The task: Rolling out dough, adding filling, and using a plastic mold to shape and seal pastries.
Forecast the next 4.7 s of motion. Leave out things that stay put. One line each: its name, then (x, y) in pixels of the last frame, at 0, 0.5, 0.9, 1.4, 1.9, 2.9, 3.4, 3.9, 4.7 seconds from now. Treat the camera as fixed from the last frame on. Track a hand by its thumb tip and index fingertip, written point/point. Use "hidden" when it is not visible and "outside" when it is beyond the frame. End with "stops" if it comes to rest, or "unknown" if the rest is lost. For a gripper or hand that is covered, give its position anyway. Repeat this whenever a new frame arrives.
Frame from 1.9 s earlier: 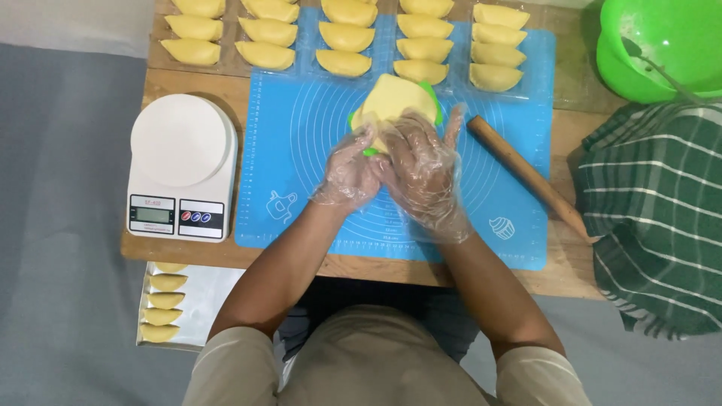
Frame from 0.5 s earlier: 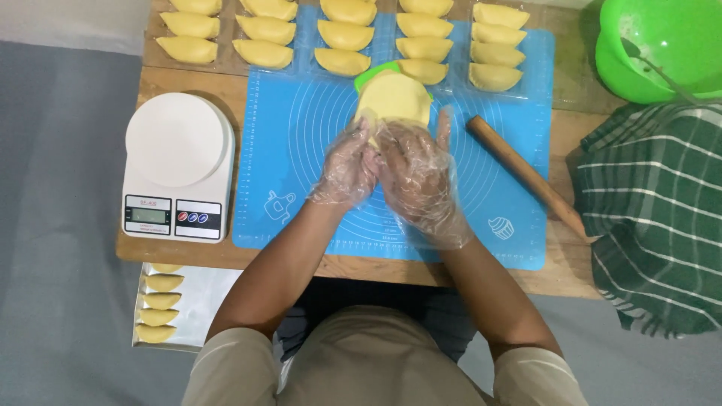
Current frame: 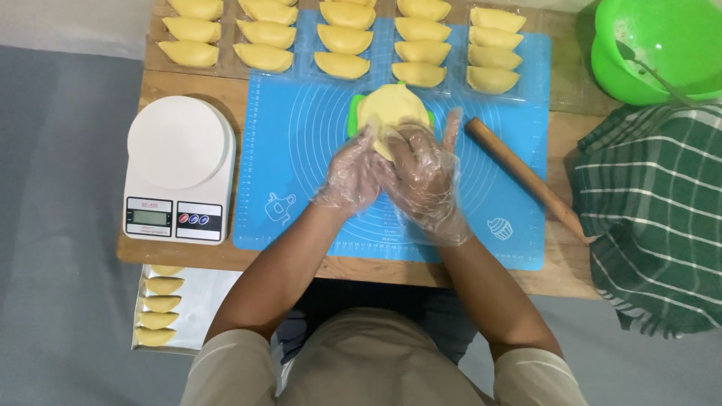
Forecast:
green plastic pastry mold: (391, 120) (388, 121) (386, 120) (387, 115) (386, 110) (383, 117) (393, 123) (394, 122) (374, 129)
yellow pastry dough wrapper: (394, 118) (393, 117) (389, 115) (393, 110) (391, 109) (386, 112) (393, 119) (390, 123) (370, 127)
metal spoon: (652, 72) (652, 72) (652, 72) (652, 72) (652, 72) (652, 72) (652, 72) (652, 72) (701, 51)
left hand: (373, 123)/(384, 123) (372, 135)/(388, 124) (369, 124)/(377, 106) (368, 127)/(379, 109) (363, 118)/(381, 107) (337, 106)/(373, 90) (354, 113)/(384, 110) (354, 111)/(379, 92) (362, 124)/(361, 104)
right hand: (369, 155)/(385, 134) (362, 164)/(383, 130) (368, 168)/(381, 131) (367, 165)/(380, 124) (368, 163)/(380, 124) (369, 158)/(377, 127) (359, 165)/(378, 122) (414, 120)/(445, 90) (626, 30)/(623, 17)

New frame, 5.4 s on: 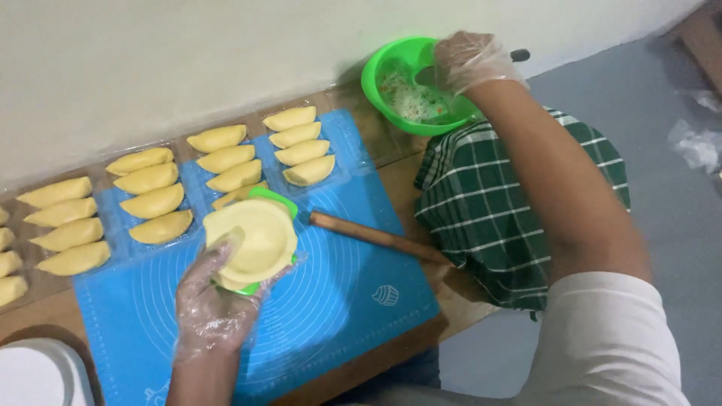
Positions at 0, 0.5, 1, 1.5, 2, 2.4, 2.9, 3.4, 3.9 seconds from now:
green plastic pastry mold: (257, 241) (328, 173) (393, 92) (420, 78) (427, 85) (428, 83) (429, 85) (421, 89) (354, 126)
yellow pastry dough wrapper: (253, 240) (323, 172) (395, 84) (419, 73) (426, 79) (428, 78) (429, 81) (419, 84) (354, 124)
metal spoon: (465, 67) (464, 68) (539, 25) (510, 33) (481, 41) (476, 29) (483, 34) outside hidden
portion of shredded filling: hidden hidden hidden hidden (429, 67) (431, 74) (434, 75) (423, 82) (357, 121)
left hand: (230, 244)/(240, 224) (303, 167)/(311, 159) (369, 72)/(371, 69) (396, 54)/(395, 59) (397, 64)/(410, 63) (397, 67)/(410, 64) (399, 71)/(412, 65) (383, 72)/(403, 63) (312, 132)/(335, 105)
right hand: (444, 75)/(457, 75) (388, 75)/(433, 90) (459, 13)/(486, 29) outside/(476, 9) (467, 42)/(459, 47) (464, 30)/(471, 43) (437, 31)/(475, 54) outside (401, 101)/(392, 86)

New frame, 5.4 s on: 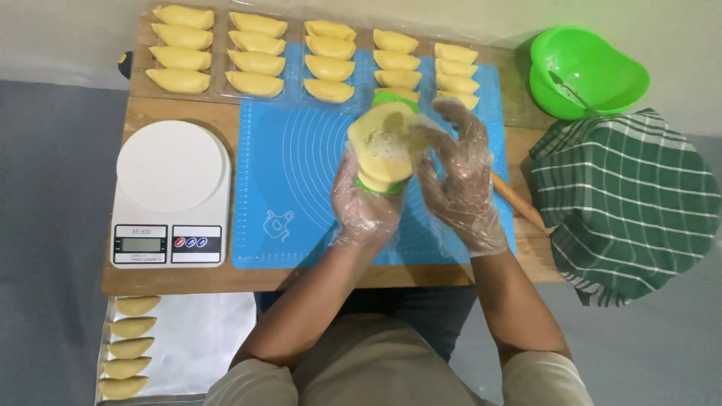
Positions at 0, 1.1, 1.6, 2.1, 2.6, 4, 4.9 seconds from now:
green plastic pastry mold: (386, 144) (365, 149) (379, 146) (387, 151) hidden (382, 157) hidden
yellow pastry dough wrapper: (385, 144) (364, 149) (377, 142) hidden hidden hidden hidden
left hand: (347, 145)/(370, 125) (314, 146)/(349, 124) (404, 162)/(370, 134) (364, 140)/(386, 136) (373, 133)/(366, 143) (359, 133)/(363, 159) (370, 128)/(370, 155)
right hand: (420, 149)/(411, 136) (363, 181)/(380, 131) (389, 144)/(399, 120) (400, 132)/(393, 143) (381, 137)/(387, 146) (377, 141)/(388, 149) (381, 136)/(388, 146)

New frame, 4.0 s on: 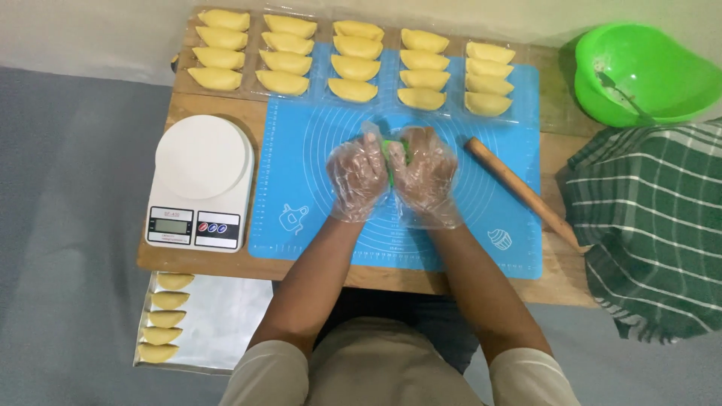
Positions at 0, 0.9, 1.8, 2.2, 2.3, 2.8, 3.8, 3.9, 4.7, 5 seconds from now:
green plastic pastry mold: (393, 157) hidden (388, 158) (390, 159) (390, 160) (390, 159) (391, 157) (408, 138) (414, 148) (385, 129)
yellow pastry dough wrapper: hidden hidden hidden hidden hidden hidden (391, 143) (399, 125) hidden hidden
left hand: (364, 131)/(368, 157) (375, 126)/(375, 154) (361, 119)/(366, 151) (372, 129)/(374, 153) (369, 125)/(371, 151) (372, 122)/(374, 146) (369, 120)/(376, 116) (382, 125)/(383, 110) (419, 147)/(417, 120) (386, 128)/(378, 105)
right hand: (391, 140)/(404, 149) (394, 136)/(402, 146) (400, 135)/(405, 142) (387, 140)/(402, 145) (390, 135)/(398, 140) (389, 138)/(400, 141) (417, 135)/(412, 147) (448, 120)/(427, 134) (424, 133)/(429, 136) (446, 122)/(446, 108)

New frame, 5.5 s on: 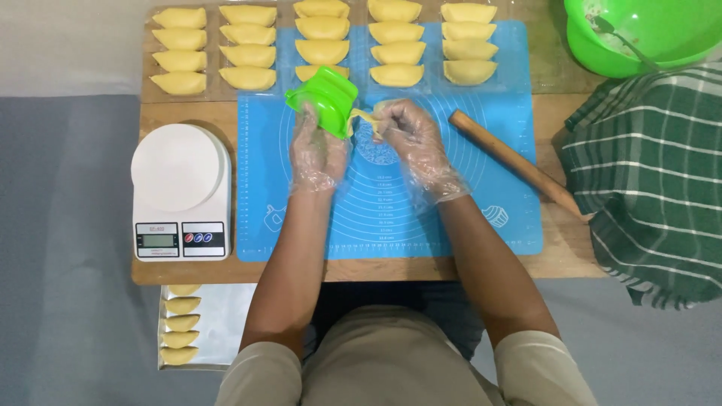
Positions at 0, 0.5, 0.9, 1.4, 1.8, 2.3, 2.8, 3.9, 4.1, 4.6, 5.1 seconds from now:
green plastic pastry mold: (324, 101) (328, 99) (329, 119) (341, 139) (344, 132) (336, 143) (296, 175) (334, 150) (321, 159) (317, 157) (331, 143)
yellow pastry dough wrapper: hidden hidden hidden hidden hidden (330, 123) (297, 145) (213, 304) (212, 294) (223, 282) (239, 291)
strip of excess dough: (365, 121) (364, 138) (389, 111) (380, 158) (374, 164) hidden hidden hidden hidden hidden hidden
left hand: (310, 103)/(312, 86) (316, 101)/(313, 86) (320, 108)/(300, 84) (320, 125)/(311, 99) (359, 142)/(326, 98) (316, 144)/(287, 122) (280, 171)/(272, 147) (208, 315)/(204, 317) (209, 303)/(205, 305) (207, 281)/(215, 291) (208, 295)/(214, 294)
right hand: (373, 121)/(377, 113) (363, 123)/(368, 117) (397, 104)/(396, 99) (364, 127)/(364, 135) (359, 134)/(357, 140) (357, 148)/(358, 147) (343, 172)/(359, 165) (378, 145)/(398, 152) (382, 154)/(383, 152) (372, 162)/(384, 145) (390, 141)/(393, 146)

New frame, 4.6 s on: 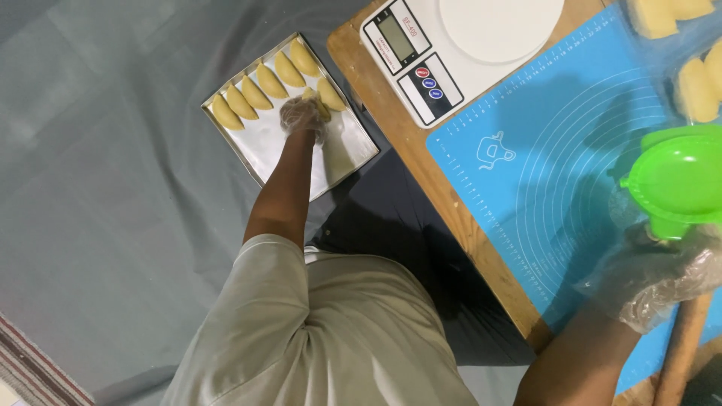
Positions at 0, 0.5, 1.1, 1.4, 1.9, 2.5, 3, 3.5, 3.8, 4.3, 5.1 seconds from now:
green plastic pastry mold: (679, 180) (685, 178) (650, 158) stops
yellow pastry dough wrapper: (316, 104) (316, 125) (316, 125) (316, 125) hidden hidden hidden hidden hidden hidden hidden
strip of excess dough: hidden hidden (652, 231) outside outside hidden hidden hidden hidden hidden hidden
left hand: (318, 92)/(309, 105) (303, 102)/(303, 105) (337, 126)/(335, 119) (570, 287)/(583, 261) outside outside outside outside outside outside outside
right hand: (656, 224)/(707, 235) (696, 230)/(675, 229) (620, 219)/(665, 205) outside outside outside outside outside outside outside outside

